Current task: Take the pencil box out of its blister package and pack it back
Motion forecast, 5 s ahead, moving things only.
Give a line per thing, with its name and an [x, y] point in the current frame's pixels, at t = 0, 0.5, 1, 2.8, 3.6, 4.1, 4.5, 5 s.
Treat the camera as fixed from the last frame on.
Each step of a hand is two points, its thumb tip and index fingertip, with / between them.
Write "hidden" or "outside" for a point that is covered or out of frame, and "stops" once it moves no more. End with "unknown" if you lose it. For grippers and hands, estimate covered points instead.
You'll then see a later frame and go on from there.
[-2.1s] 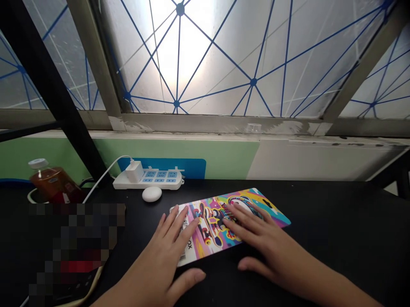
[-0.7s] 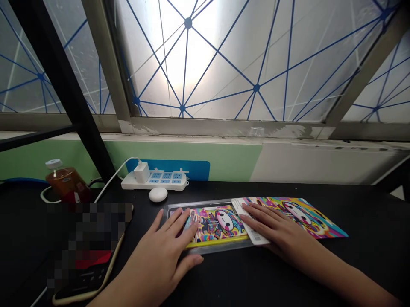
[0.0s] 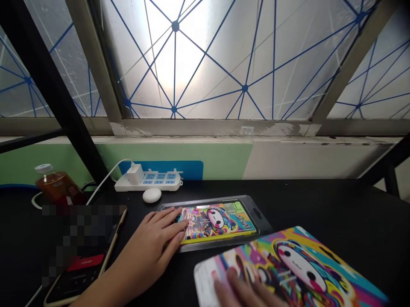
colorful printed backing card: [285, 277] [230, 265] [231, 269] stops
clear plastic blister tray: [215, 223] [214, 218] [207, 218] [214, 222] stops
green cartoon pencil box: [211, 222] [210, 217] [205, 220] outside outside outside outside outside
left hand: [180, 233]/[191, 223] [178, 234]/[191, 222] [184, 236]/[186, 208] outside/[168, 269] outside/[175, 282] outside/[169, 266] outside/[161, 257] outside/[156, 263]
right hand: outside [162, 288]/[169, 266] [218, 227]/[216, 203] outside/[226, 292] outside/[279, 278] [241, 287]/[236, 275] [233, 267]/[226, 273] outside

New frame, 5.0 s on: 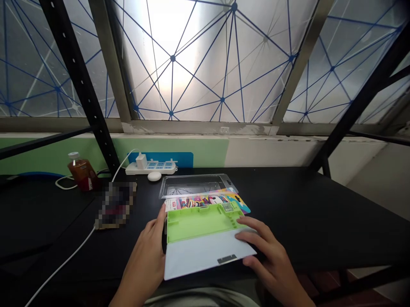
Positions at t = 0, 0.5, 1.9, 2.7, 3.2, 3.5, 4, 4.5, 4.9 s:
colorful printed backing card: [206, 203] [206, 203] [206, 203] [217, 220] [240, 220] [268, 197] [261, 197] [254, 196] [249, 196]
clear plastic blister tray: [198, 185] [198, 185] [198, 185] [192, 185] [188, 191] [192, 193] [192, 195] [192, 194] [200, 197]
green cartoon pencil box: [205, 225] [207, 224] [196, 190] [190, 185] [187, 190] [191, 192] [192, 195] [192, 194] [198, 196]
left hand: [174, 247]/[162, 206] [180, 237]/[163, 204] [181, 192]/[180, 180] [195, 189]/[194, 180] [196, 191]/[195, 183] [200, 194]/[199, 185] [201, 200]/[202, 190] [202, 199]/[203, 189] [213, 192]/[211, 182]
right hand: [244, 257]/[239, 241] [244, 222]/[245, 211] [207, 199]/[206, 194] [196, 220]/[199, 208] [214, 199]/[217, 196] [236, 186]/[235, 182] unknown

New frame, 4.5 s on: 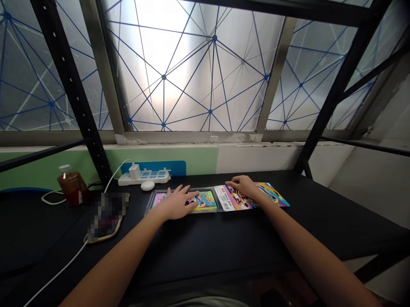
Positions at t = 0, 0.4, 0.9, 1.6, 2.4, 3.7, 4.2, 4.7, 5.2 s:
colorful printed backing card: [243, 199] [238, 199] [241, 200] [206, 206] [200, 218] [200, 198] [202, 204] [202, 205] [242, 204]
clear plastic blister tray: [184, 200] [192, 202] [195, 204] [206, 210] [202, 208] [197, 201] [200, 213] stops
green cartoon pencil box: [184, 200] [190, 202] [192, 204] [197, 205] [203, 207] [196, 202] [200, 214] [198, 212] [196, 209]
left hand: [194, 205]/[194, 195] [204, 197]/[202, 188] [168, 183]/[166, 180] [171, 191]/[170, 187] [174, 195]/[175, 190] [178, 198]/[169, 179] [176, 217]/[177, 207] [180, 222]/[176, 195] [182, 221]/[177, 200]

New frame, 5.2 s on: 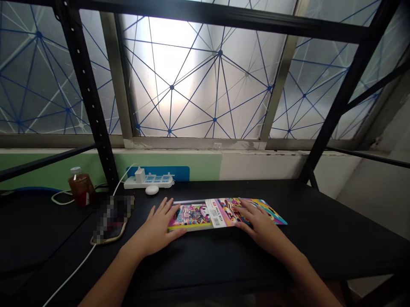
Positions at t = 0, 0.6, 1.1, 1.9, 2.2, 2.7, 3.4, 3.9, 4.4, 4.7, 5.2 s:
colorful printed backing card: [245, 212] [265, 217] [209, 234] [190, 222] stops
clear plastic blister tray: [204, 217] [185, 211] [195, 201] [198, 203] [198, 203] [198, 203] [205, 193] stops
green cartoon pencil box: [199, 216] [182, 211] [191, 202] [194, 205] [195, 204] [197, 193] [195, 239] [193, 244] [200, 240] [190, 235] [196, 234]
left hand: [185, 227]/[180, 205] [188, 222]/[188, 206] [196, 208]/[195, 199] [188, 203]/[187, 195] [187, 203]/[186, 195] [184, 202]/[184, 186] [159, 247]/[176, 230] [165, 261]/[163, 220] [169, 259]/[160, 217] [164, 233]/[164, 238] [171, 227]/[171, 225]
right hand: [235, 221]/[231, 207] [242, 221]/[229, 211] [188, 268]/[179, 242] [207, 199]/[206, 193] [206, 197]/[204, 190] [214, 203]/[214, 199] [225, 253]/[212, 242] [201, 269]/[198, 235] [210, 205]/[212, 205] [210, 243]/[207, 216] [208, 222]/[205, 216]

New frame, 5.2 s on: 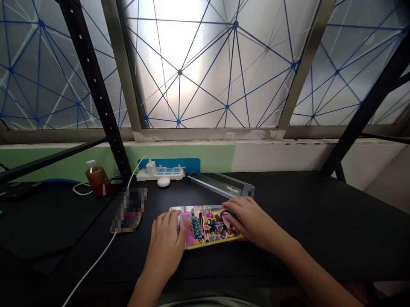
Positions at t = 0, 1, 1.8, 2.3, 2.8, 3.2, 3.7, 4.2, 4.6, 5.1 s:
colorful printed backing card: [208, 215] [208, 215] [208, 215] [208, 215] [208, 215] [208, 215] [210, 222] [213, 238] [245, 215] [270, 202]
clear plastic blister tray: [222, 186] [222, 186] [222, 186] [222, 186] [222, 186] [222, 186] [218, 191] [205, 189] [200, 190] [200, 195]
green cartoon pencil box: [211, 228] [218, 227] [217, 224] [224, 209] [220, 181] [217, 188] [213, 192] [202, 189] [199, 190] [198, 197]
left hand: [187, 220]/[185, 218] [199, 249]/[181, 199] [192, 237]/[172, 200] [197, 217]/[185, 186] [201, 180]/[201, 174] [198, 184]/[197, 178] [201, 192]/[200, 184] [193, 191]/[191, 184] [192, 192]/[190, 184] [194, 196]/[193, 189]
right hand: [224, 215]/[221, 210] [217, 205]/[215, 211] [249, 228]/[246, 209] [256, 218]/[257, 199] [240, 193]/[239, 183] [236, 195]/[232, 190] [199, 230]/[199, 213] [204, 217]/[210, 215] [230, 196]/[233, 195] [252, 194]/[252, 192]

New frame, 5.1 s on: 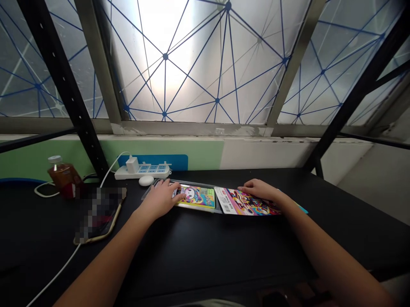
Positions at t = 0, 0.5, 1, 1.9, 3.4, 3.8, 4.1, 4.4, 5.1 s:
colorful printed backing card: [258, 202] [265, 200] [263, 200] [251, 201] [205, 198] [203, 185] [210, 175] [213, 172] [199, 158]
clear plastic blister tray: [183, 197] [183, 198] [184, 197] [201, 198] hidden hidden hidden hidden [203, 171]
green cartoon pencil box: [184, 197] [184, 195] [184, 195] [197, 198] hidden hidden hidden hidden hidden
left hand: [179, 195]/[178, 188] [179, 196]/[178, 188] [182, 196]/[180, 187] [169, 175]/[168, 173] [178, 183]/[176, 181] [172, 178]/[169, 175] [177, 184]/[172, 187] [179, 182]/[173, 185] [175, 180]/[173, 186]
right hand: [239, 192]/[240, 189] [244, 187]/[245, 183] [241, 185]/[242, 181] [232, 195]/[231, 193] [219, 190]/[220, 188] [218, 189]/[218, 188] [220, 190]/[220, 187] [236, 184]/[236, 185] [237, 178]/[242, 177]

